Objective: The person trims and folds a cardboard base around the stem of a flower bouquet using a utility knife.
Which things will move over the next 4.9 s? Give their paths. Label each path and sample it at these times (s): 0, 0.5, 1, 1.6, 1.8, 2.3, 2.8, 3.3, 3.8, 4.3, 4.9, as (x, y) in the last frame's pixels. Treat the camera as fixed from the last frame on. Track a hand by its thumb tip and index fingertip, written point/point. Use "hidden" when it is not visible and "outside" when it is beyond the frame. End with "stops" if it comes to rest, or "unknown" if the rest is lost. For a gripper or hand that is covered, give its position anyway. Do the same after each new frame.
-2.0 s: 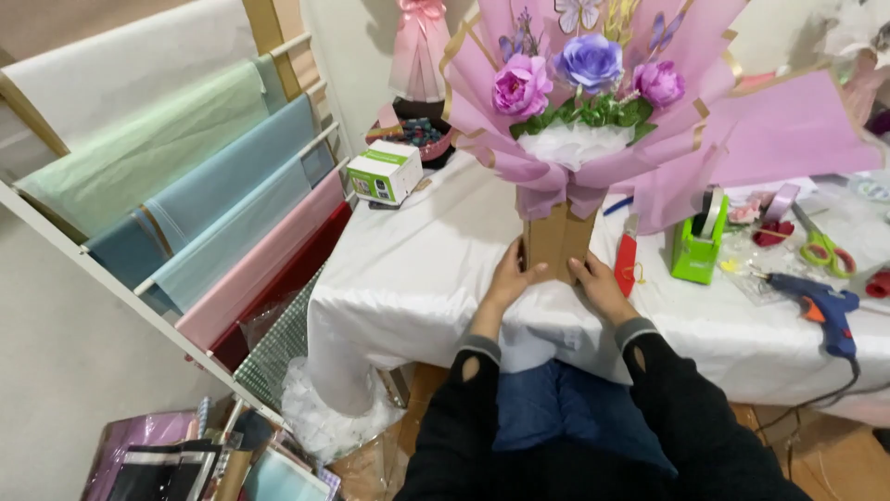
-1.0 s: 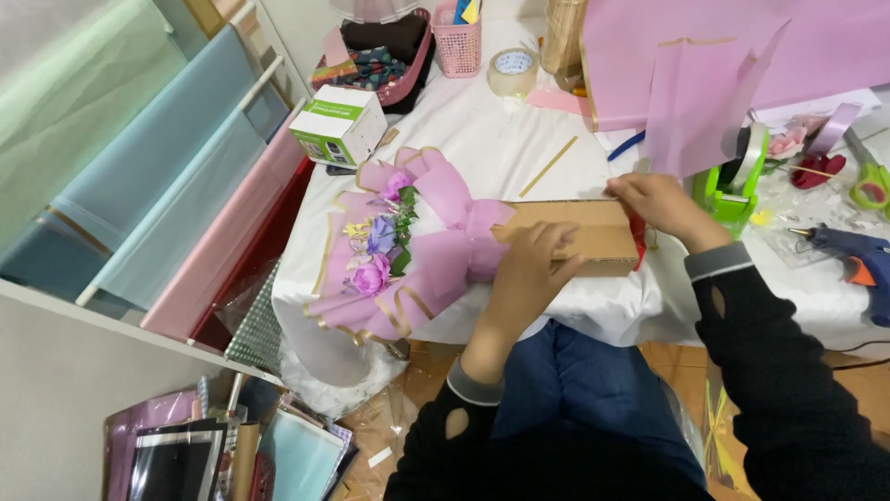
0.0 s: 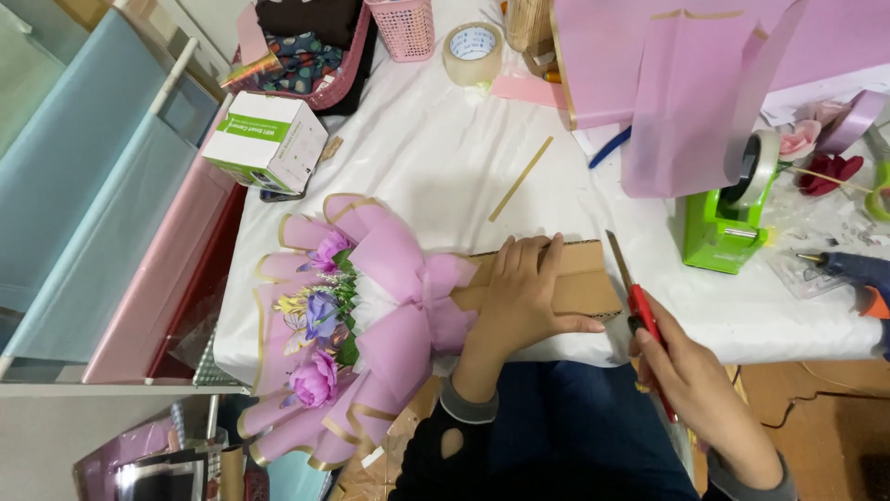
red utility knife: (641, 313) (612, 302) (605, 299) (602, 288) (601, 284) (617, 299) (617, 302) (605, 289) (595, 267) (608, 288) (609, 283)
left hand: (602, 331)/(560, 236) (574, 249)/(579, 241) (573, 245)/(576, 249) (575, 240)/(573, 251) (574, 238)/(572, 248) (581, 238)/(581, 245) (580, 237)/(581, 238) (570, 238)/(576, 245) stops
right hand: (642, 334)/(636, 287) (612, 326)/(610, 269) (605, 332)/(608, 270) (602, 320)/(606, 265) (600, 311)/(604, 258) (623, 320)/(618, 269) (621, 329)/(618, 276) (605, 314)/(602, 264) (597, 284)/(594, 243) (609, 312)/(607, 264) (609, 304)/(608, 256)

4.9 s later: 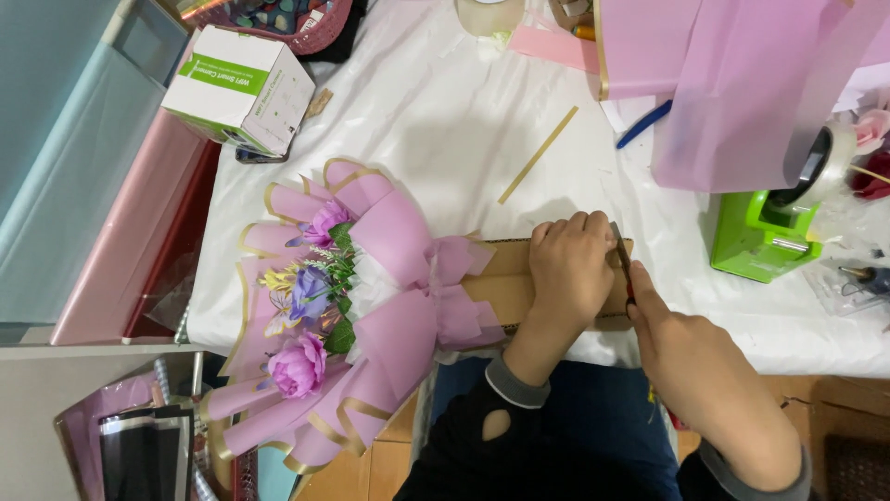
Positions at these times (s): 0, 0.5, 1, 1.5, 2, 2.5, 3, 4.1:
pink-wrapped flower bouquet with cardboard base: (424, 289) (424, 288) (429, 285) (428, 287) (429, 286) (426, 283) (424, 290) (403, 354)
red utility knife: (630, 292) (617, 282) (631, 301) (632, 294) (624, 289) (638, 311) (626, 289) (649, 354)
left hand: (594, 233)/(601, 247) (603, 235)/(603, 247) (597, 236)/(602, 246) (596, 235)/(606, 248) (597, 240)/(607, 245) (596, 237)/(606, 242) (598, 233)/(603, 245) (594, 281)/(607, 283)
right hand: (631, 320)/(633, 262) (619, 300)/(622, 247) (634, 333)/(638, 277) (635, 328)/(636, 266) (650, 323)/(629, 259) (641, 343)/(641, 289) (633, 308)/(626, 254) (643, 383)/(660, 338)

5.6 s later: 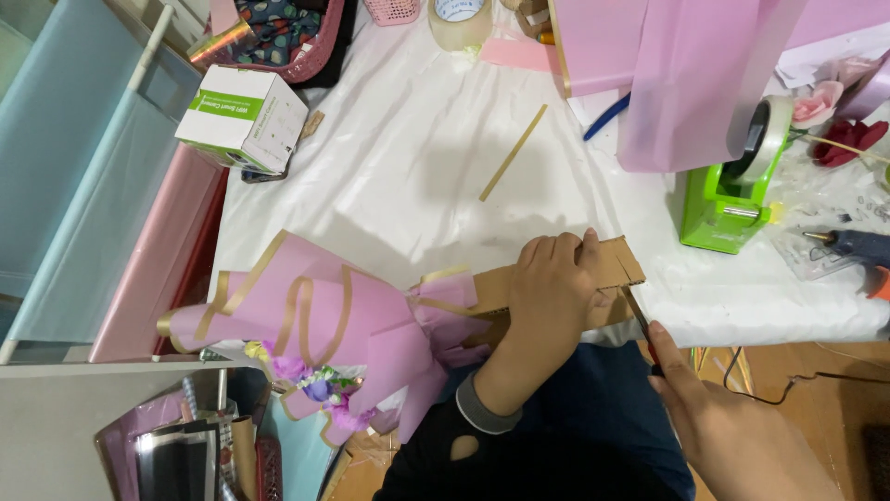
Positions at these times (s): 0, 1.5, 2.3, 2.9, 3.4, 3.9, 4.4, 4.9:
pink-wrapped flower bouquet with cardboard base: (396, 327) (398, 354) (406, 318) (421, 292) (428, 302) (464, 217) (511, 171) (438, 182)
red utility knife: (651, 348) (652, 345) (652, 350) (645, 342) (746, 344) (672, 307) (583, 362) (522, 363)
left hand: (576, 255)/(590, 232) (610, 311)/(612, 252) (607, 295)/(603, 243) (600, 251)/(594, 232) (650, 279)/(666, 278) (701, 416)/(691, 415) (490, 411)/(512, 410) (446, 391)/(398, 371)
right hand: (664, 399)/(657, 332) (663, 404)/(650, 317) (673, 413)/(660, 343) (653, 385)/(650, 313) (716, 371)/(728, 348) (692, 327)/(650, 297) (554, 375)/(559, 334) (517, 345)/(520, 352)

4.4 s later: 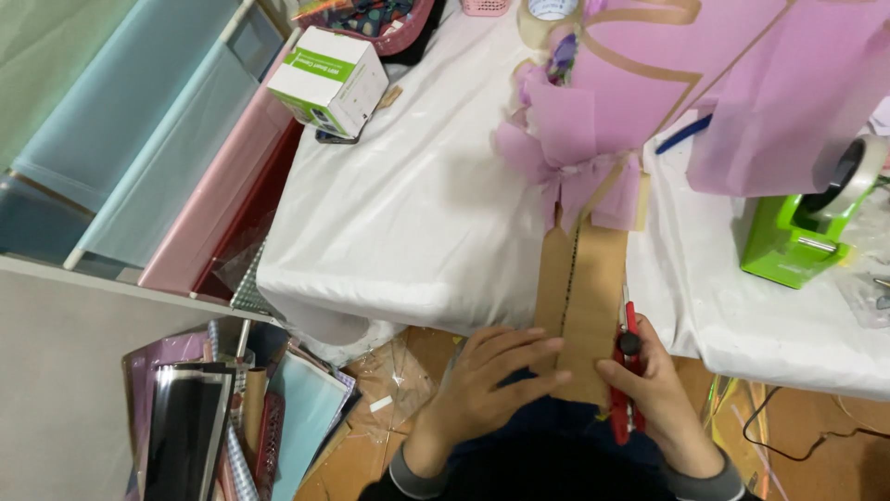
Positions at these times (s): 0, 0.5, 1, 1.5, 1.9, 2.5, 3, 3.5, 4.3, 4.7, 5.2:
pink-wrapped flower bouquet with cardboard base: (598, 153) (527, 151) (506, 153) (508, 153) (505, 155) (505, 155) (500, 158) (499, 153) (531, 161) (519, 152) (527, 153)
red utility knife: (627, 355) (568, 344) (564, 358) (552, 354) (546, 360) (527, 367) (502, 360) (500, 355) (511, 346) (523, 361) (507, 347)
left hand: (543, 373)/(568, 374) (493, 354)/(451, 326) (484, 351)/(452, 332) (448, 354)/(462, 352) (465, 346)/(469, 359) (458, 348)/(458, 356) (454, 347)/(456, 356) (464, 344)/(465, 351) (494, 343)/(488, 358) (474, 337)/(467, 353) (479, 341)/(473, 355)
right hand: (596, 362)/(606, 325) (567, 324)/(568, 333) (573, 382)/(564, 344) (563, 378)/(555, 342) (558, 382)/(556, 347) (533, 389)/(565, 387) (515, 387)/(538, 359) (511, 375)/(542, 377) (520, 370)/(554, 370) (532, 382)/(569, 388) (514, 368)/(546, 373)

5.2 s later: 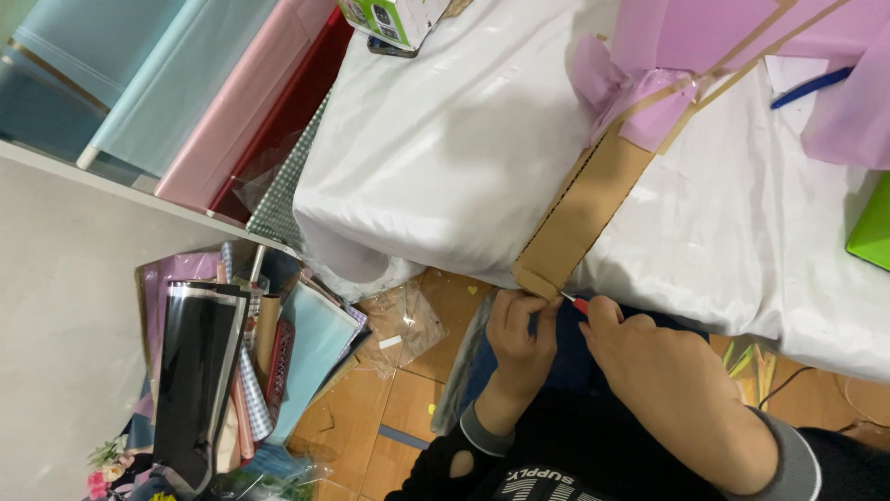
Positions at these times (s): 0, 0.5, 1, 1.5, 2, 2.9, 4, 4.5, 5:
pink-wrapped flower bouquet with cardboard base: (658, 81) (665, 75) (656, 75) (655, 74) (660, 75) (662, 73) (668, 72) (668, 74) (676, 78)
red utility knife: (580, 305) (577, 298) (586, 313) (568, 295) (587, 311) (570, 292) (563, 286) (581, 304) (573, 294)
left hand: (554, 295)/(545, 309) (553, 290)/(544, 296) (545, 285)/(536, 297) (543, 287)/(538, 297) (547, 285)/(538, 303) (547, 282)/(539, 299) (547, 283)/(537, 292) (543, 278)/(537, 290) (542, 279)/(540, 277)
right hand: (585, 327)/(624, 337) (580, 322)/(620, 329) (592, 333)/(629, 341) (573, 311)/(606, 324) (589, 337)/(626, 334) (572, 317)/(604, 314) (567, 305)/(597, 313) (584, 321)/(616, 333) (575, 313)/(600, 312)

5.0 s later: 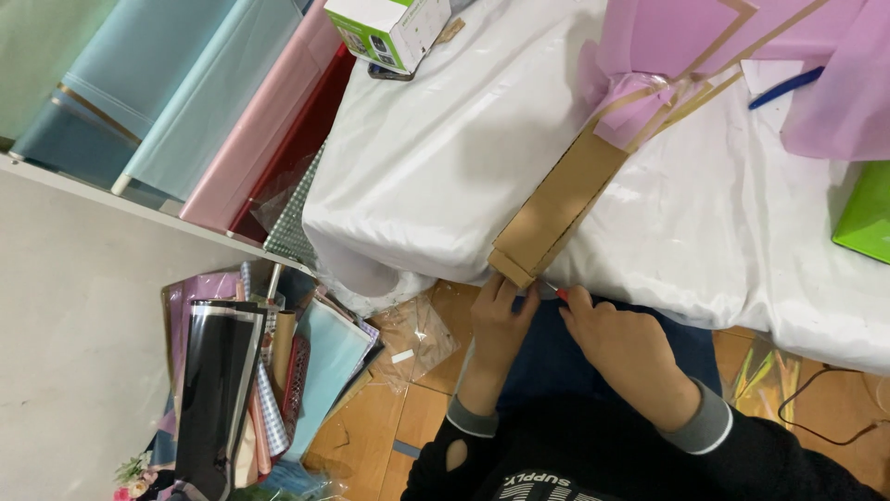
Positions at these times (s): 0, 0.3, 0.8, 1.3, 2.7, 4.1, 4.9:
pink-wrapped flower bouquet with cardboard base: (640, 86) (644, 82) (642, 83) (615, 71) (502, 100) (515, 94) (524, 93)
red utility knife: (562, 294) (574, 302) (568, 296) (583, 311) (529, 299) (514, 290) (536, 297)
left hand: (530, 280)/(527, 277) (538, 280)/(530, 289) (533, 278)/(530, 286) (539, 290)/(536, 292) (488, 290)/(483, 299) (486, 284)/(481, 293) (489, 280)/(485, 288)
right hand: (565, 312)/(588, 310) (576, 325)/(607, 326) (569, 317)/(591, 307) (585, 337)/(612, 321) (541, 321)/(562, 301) (521, 303)/(549, 304) (540, 312)/(572, 315)

